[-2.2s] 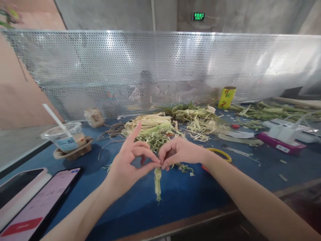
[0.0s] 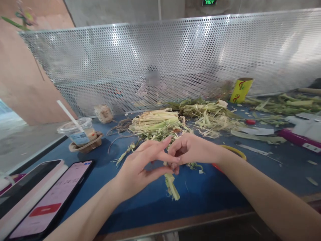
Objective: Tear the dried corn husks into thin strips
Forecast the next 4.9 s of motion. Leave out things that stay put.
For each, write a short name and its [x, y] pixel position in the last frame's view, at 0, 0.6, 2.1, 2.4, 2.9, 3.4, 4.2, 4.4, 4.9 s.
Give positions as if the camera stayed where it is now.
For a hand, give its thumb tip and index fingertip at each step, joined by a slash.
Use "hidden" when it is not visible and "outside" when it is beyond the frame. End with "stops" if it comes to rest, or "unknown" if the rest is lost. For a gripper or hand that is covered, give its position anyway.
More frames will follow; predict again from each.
small green corn husk bundle: [171, 182] [158, 164] [157, 170] [157, 166] [163, 144] [164, 149] [165, 151] [164, 150] [166, 156]
left hand: [168, 169]/[171, 137] [160, 151]/[150, 125] [158, 151]/[141, 115] [161, 152]/[148, 123] [165, 154]/[154, 133] [159, 156]/[133, 117] [162, 147]/[158, 139] [161, 146]/[158, 139] [158, 155]/[155, 144]
right hand: [175, 168]/[171, 168] [167, 156]/[164, 153] [161, 152]/[163, 156] [163, 148]/[164, 154] [164, 142]/[167, 147] [170, 142]/[173, 146] [169, 144]/[168, 148] [170, 144]/[169, 147] [173, 149]/[173, 154]

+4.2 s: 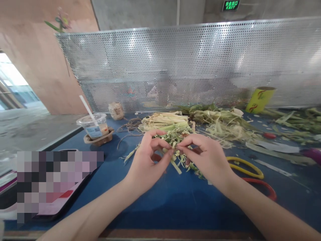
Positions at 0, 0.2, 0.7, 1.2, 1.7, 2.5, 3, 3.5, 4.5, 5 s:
small green corn husk bundle: [175, 155] [174, 154] [177, 160] [180, 183] [178, 184] [175, 181] [177, 175] [187, 152] [205, 124] [198, 133]
left hand: [172, 150]/[169, 142] [172, 149]/[169, 141] [169, 157]/[168, 147] [174, 168]/[158, 126] [173, 172]/[140, 115] [172, 175]/[145, 117] [156, 153]/[137, 109] [165, 147]/[164, 127] [199, 111]/[204, 108] [193, 132]/[192, 137]
right hand: [180, 149]/[179, 152] [181, 148]/[179, 152] [185, 154]/[184, 159] [195, 176]/[197, 187] [191, 176]/[195, 191] [195, 179]/[186, 180] [199, 162]/[199, 172] [194, 142]/[193, 147] [211, 118]/[213, 121] [202, 126]/[207, 130]

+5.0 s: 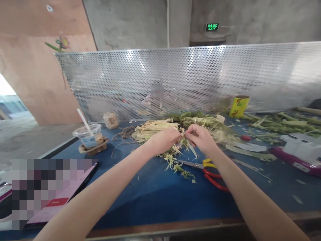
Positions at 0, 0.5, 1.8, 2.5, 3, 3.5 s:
small green corn husk bundle: [182, 139] [168, 140] [160, 151] [160, 144] stops
left hand: [178, 138]/[178, 143] [162, 140]/[162, 148] [157, 145]/[158, 149] [157, 148]/[158, 149] [153, 146]/[154, 140] [154, 147]/[156, 142]
right hand: [184, 133]/[189, 136] [178, 133]/[172, 132] [162, 159]/[161, 157] [167, 148]/[165, 146] [178, 142]/[176, 146] unknown

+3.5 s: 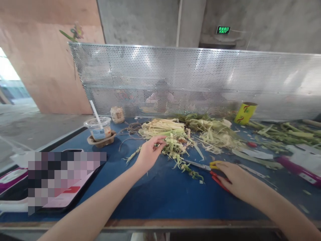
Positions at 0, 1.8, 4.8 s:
small green corn husk bundle: [171, 141] [206, 140] [215, 137]
left hand: [165, 144]/[166, 139] [198, 135]/[201, 135] [204, 138]/[209, 139]

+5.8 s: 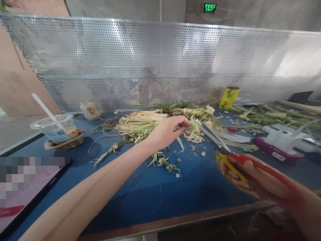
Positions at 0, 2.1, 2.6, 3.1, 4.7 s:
red and yellow handled scissors: [229, 156] hidden [220, 144] [222, 146] hidden
left hand: [184, 128]/[190, 128] [201, 134]/[199, 137] [189, 129]/[191, 131] [187, 128]/[190, 131] [182, 123]/[184, 124]

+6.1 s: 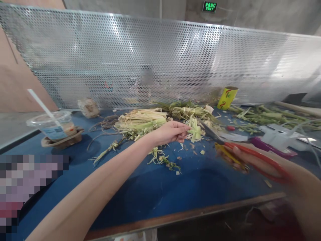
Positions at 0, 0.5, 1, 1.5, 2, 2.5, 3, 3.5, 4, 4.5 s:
small green corn husk bundle: [195, 131] [199, 133] [200, 134] [205, 126] [204, 129] [193, 116] [192, 115] [196, 116] stops
left hand: [191, 128]/[185, 135] [195, 130]/[187, 137] [195, 129]/[189, 137] [201, 125]/[196, 133] [200, 129]/[196, 134] [185, 120]/[190, 120] [184, 119]/[188, 120] [188, 121]/[191, 122] stops
right hand: [228, 148]/[221, 158] [225, 148]/[217, 161] [223, 150]/[218, 163] [216, 144]/[216, 158] [223, 138]/[221, 157] [217, 152]/[218, 160] [221, 152]/[218, 161] [220, 152]/[217, 164] [221, 150]/[217, 166] [222, 149]/[220, 167]

